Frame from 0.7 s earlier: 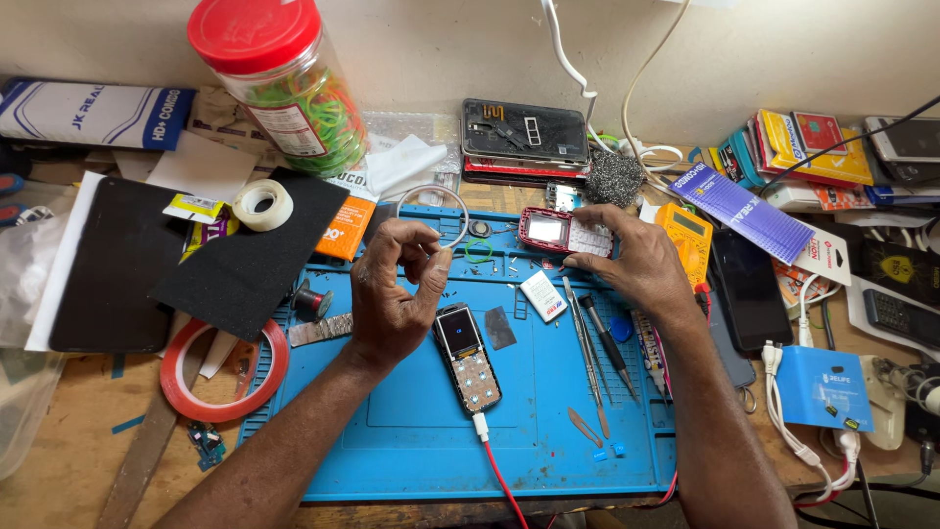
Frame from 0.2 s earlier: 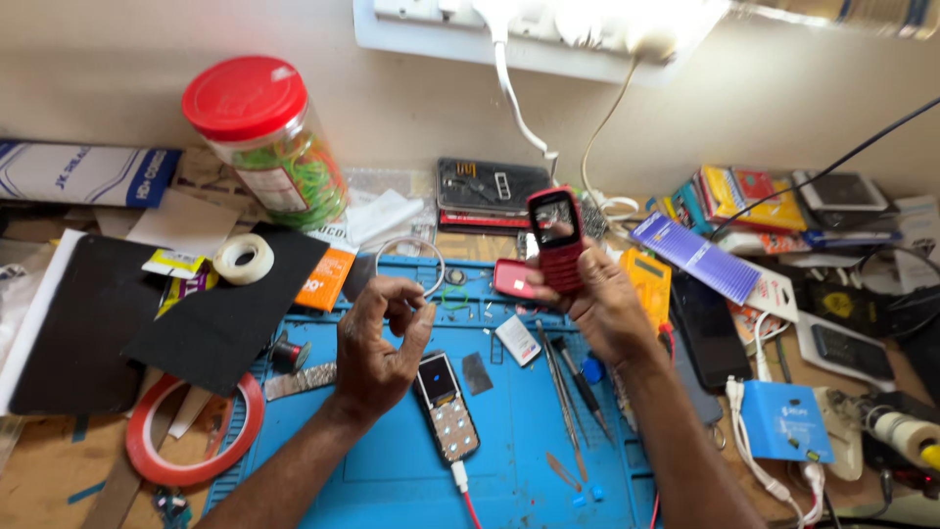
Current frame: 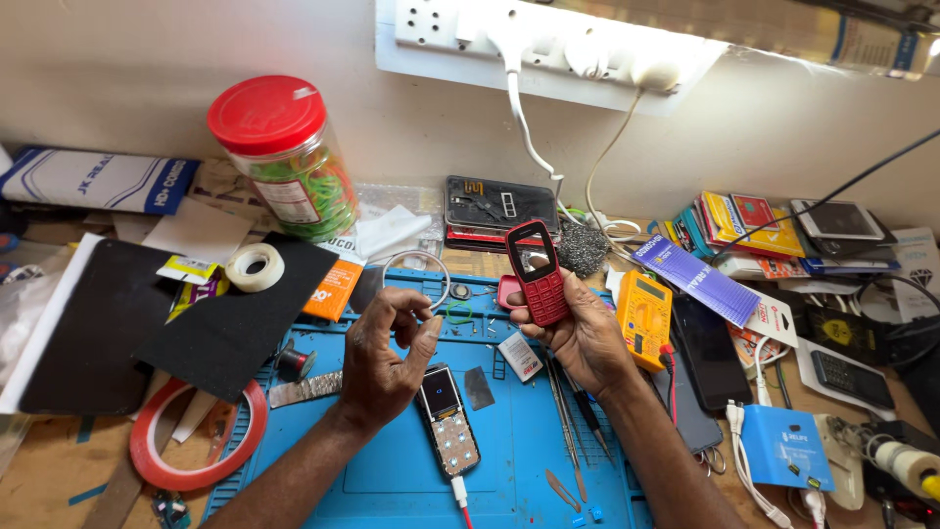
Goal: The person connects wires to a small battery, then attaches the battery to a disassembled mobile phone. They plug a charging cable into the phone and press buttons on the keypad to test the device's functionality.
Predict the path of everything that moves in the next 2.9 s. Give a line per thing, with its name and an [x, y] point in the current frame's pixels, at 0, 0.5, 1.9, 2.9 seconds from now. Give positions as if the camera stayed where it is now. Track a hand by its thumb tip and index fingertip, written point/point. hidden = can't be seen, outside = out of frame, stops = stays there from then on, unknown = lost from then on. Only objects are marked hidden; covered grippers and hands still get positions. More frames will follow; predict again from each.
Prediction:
red phone front cover with keypad: [538, 273] [538, 272] [538, 301] [539, 307]
left hand: [438, 322]/[425, 306] [437, 324]/[427, 308] [437, 312]/[426, 296] [428, 305]/[415, 290]
right hand: [576, 274]/[537, 261] [578, 274]/[538, 266] [544, 330]/[545, 283] [496, 438]/[476, 424]

